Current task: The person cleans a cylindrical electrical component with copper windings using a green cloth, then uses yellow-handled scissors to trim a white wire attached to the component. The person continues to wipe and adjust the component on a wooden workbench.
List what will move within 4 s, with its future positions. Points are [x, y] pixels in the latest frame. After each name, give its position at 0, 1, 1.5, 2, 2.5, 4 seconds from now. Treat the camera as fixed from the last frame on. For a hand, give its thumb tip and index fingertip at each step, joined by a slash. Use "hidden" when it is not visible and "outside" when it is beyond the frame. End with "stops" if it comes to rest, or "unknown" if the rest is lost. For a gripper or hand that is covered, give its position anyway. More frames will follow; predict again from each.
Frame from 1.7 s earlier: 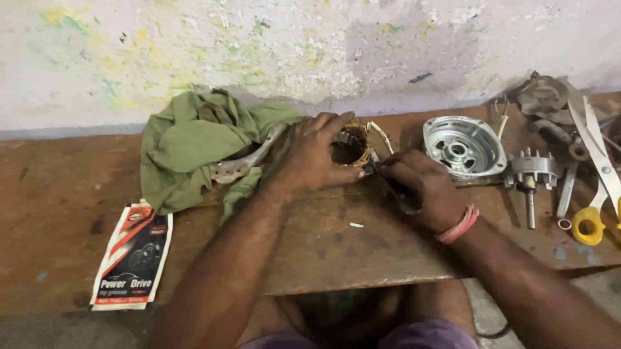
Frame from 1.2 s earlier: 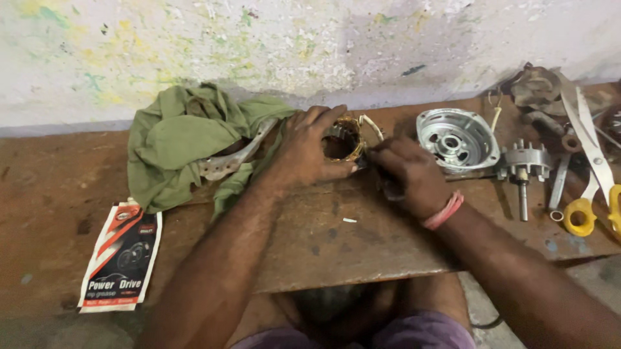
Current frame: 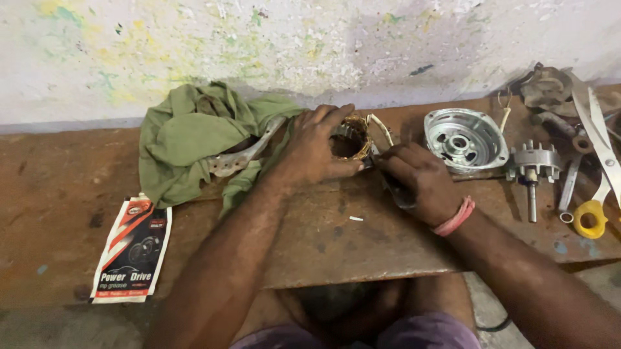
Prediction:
flat dark metal scraper blade: [396, 186] [391, 180] [396, 181] [402, 188] [393, 177] [379, 189]
left hand: [356, 171]/[349, 105] [356, 171]/[349, 106] [357, 173]/[349, 107] [357, 171]/[351, 106] [358, 170]/[348, 105] [354, 180]/[347, 143]

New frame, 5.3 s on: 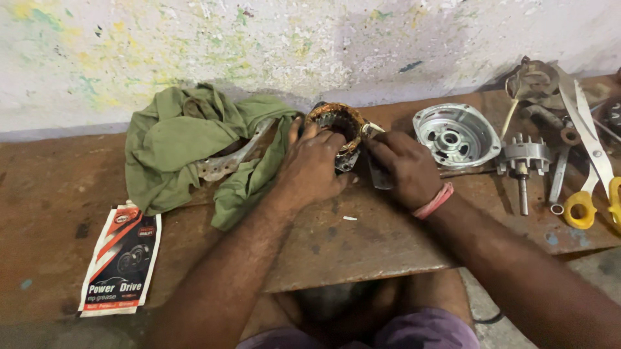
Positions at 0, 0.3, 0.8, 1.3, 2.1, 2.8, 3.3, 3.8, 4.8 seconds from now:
flat dark metal scraper blade: [378, 170] [380, 169] [381, 184] [379, 188] [380, 180] [381, 170] [415, 152] [406, 147] [538, 121]
left hand: [349, 180]/[341, 141] [349, 180]/[340, 140] [350, 178]/[341, 140] [347, 179]/[341, 140] [348, 178]/[342, 141] [349, 179]/[340, 141] [364, 178]/[346, 135] [352, 167]/[346, 120] [381, 155]/[383, 133]
right hand: [378, 170]/[367, 145] [377, 173]/[367, 144] [375, 172]/[365, 148] [375, 172]/[363, 144] [376, 173]/[365, 147] [377, 171]/[366, 143] [400, 143]/[395, 131] [400, 139]/[393, 125] [576, 121]/[569, 98]

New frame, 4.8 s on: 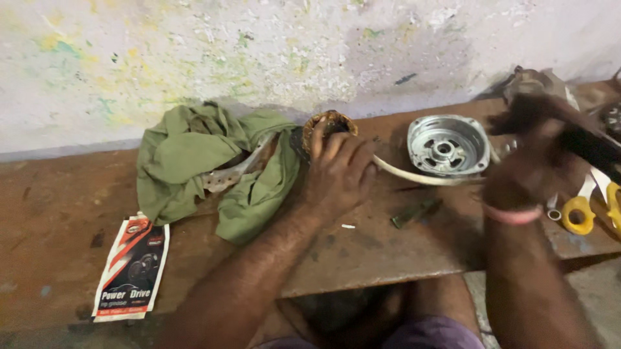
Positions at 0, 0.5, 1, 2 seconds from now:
flat dark metal scraper blade: [514, 124] [400, 179] [374, 175] [373, 178]
left hand: [370, 163]/[371, 142] [351, 128]/[344, 122] [347, 133]/[340, 128] [350, 132]/[340, 131]
right hand: [548, 123]/[541, 101] [386, 174]/[379, 159] [371, 170]/[360, 151] [370, 175]/[356, 152]

